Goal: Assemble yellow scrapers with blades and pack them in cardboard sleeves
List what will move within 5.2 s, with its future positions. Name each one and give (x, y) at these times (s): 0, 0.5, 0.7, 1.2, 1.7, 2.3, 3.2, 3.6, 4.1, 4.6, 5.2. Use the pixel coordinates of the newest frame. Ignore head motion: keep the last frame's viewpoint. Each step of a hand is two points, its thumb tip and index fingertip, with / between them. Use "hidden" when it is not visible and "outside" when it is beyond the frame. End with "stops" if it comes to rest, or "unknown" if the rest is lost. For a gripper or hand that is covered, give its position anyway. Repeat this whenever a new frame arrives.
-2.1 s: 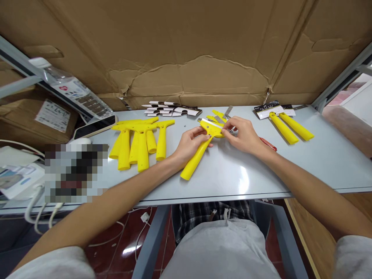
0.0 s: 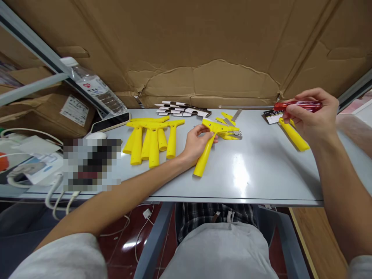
red-handled screwdriver: (282, 106) (268, 118) (268, 119) (269, 118) (268, 118) (255, 96) (256, 96) (256, 95) (254, 93) (263, 108) (261, 108)
right hand: (284, 110)/(295, 101) (272, 118)/(284, 112) (273, 118)/(285, 112) (275, 118)/(288, 111) (274, 120)/(291, 104) (265, 99)/(271, 75) (262, 94)/(267, 84) (261, 95)/(267, 80) (264, 96)/(266, 81) (269, 108)/(291, 82) (266, 109)/(288, 89)

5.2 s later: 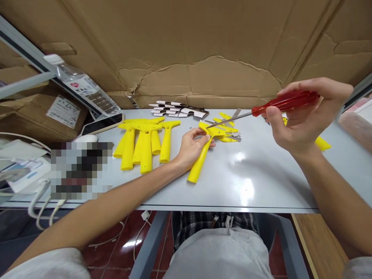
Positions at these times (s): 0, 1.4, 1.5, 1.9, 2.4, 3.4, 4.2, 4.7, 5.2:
red-handled screwdriver: (262, 109) (267, 107) (266, 107) (261, 109) (261, 112) (270, 105) (265, 109) stops
right hand: (267, 111)/(292, 89) (279, 100)/(304, 75) (279, 100)/(303, 76) (277, 110)/(296, 79) (273, 107)/(289, 87) (281, 94)/(300, 85) (276, 99)/(292, 89) (276, 99)/(292, 89) (272, 100)/(292, 92)

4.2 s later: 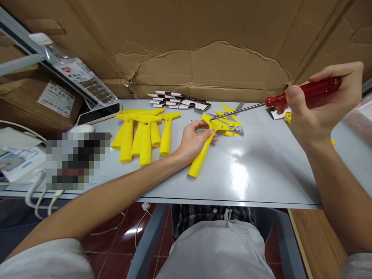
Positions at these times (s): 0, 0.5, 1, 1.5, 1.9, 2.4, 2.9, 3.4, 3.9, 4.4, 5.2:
red-handled screwdriver: (274, 101) (274, 101) (274, 102) (271, 100) (273, 101) (271, 105) (270, 104) stops
right hand: (288, 89)/(306, 79) (288, 90)/(306, 78) (283, 91)/(305, 82) (284, 99)/(302, 78) (288, 93)/(306, 79) (287, 98)/(301, 80) (280, 102)/(299, 84) (281, 102)/(298, 81) (281, 103)/(296, 83) (283, 104)/(300, 78) (280, 103)/(297, 76)

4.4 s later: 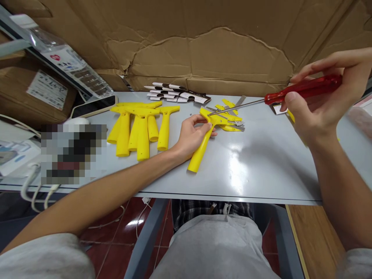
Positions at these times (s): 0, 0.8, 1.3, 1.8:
right hand: (290, 96)/(311, 66) (287, 95)/(307, 63) (281, 93)/(299, 67) unknown

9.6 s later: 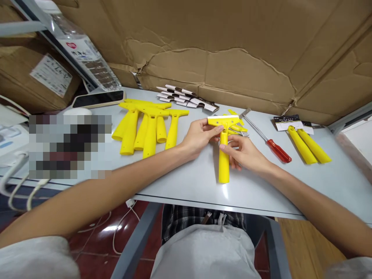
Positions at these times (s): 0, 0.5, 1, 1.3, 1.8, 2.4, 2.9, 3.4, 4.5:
yellow scraper with blade: (224, 144) (228, 146) (229, 147) (229, 148) (227, 145) (225, 144) (233, 139) (233, 138) (252, 121)
black and white cardboard sleeve: (205, 105) (205, 105) (205, 105) (205, 105) (205, 105) (205, 105) (205, 105) (214, 99) (228, 131)
left hand: (230, 128)/(222, 126) (237, 137)/(230, 142) (238, 138)/(233, 142) (237, 138)/(231, 144) (236, 137)/(230, 138) (236, 135)/(226, 137) (211, 113)/(214, 112) (211, 101)/(214, 100) (224, 132)/(220, 123)
right hand: (215, 148)/(218, 146) (216, 155)/(222, 144) (224, 152)/(220, 143) (223, 154)/(217, 146) (221, 153)/(217, 146) (221, 155)/(217, 146) (230, 145)/(227, 145) (231, 145)/(228, 144) (248, 128)/(243, 123)

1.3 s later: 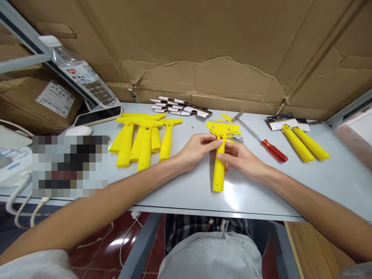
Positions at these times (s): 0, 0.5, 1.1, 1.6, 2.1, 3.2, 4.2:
yellow scraper with blade: (220, 153) (219, 150) (216, 149) (224, 143) (225, 141) (241, 124) (257, 116)
black and white cardboard sleeve: (198, 112) (198, 112) (198, 112) (198, 112) (206, 105) (220, 135) (222, 143)
left hand: (227, 142)/(222, 148) (225, 141)/(221, 143) (225, 139)/(218, 141) (201, 120)/(205, 118) (202, 108)/(206, 106) (215, 137)/(212, 128) (223, 155)/(220, 156)
right hand: (214, 159)/(210, 151) (212, 158)/(211, 151) (211, 161)/(210, 151) (221, 149)/(220, 149) (223, 149)/(221, 148) (237, 131)/(233, 126) (251, 118)/(254, 118)

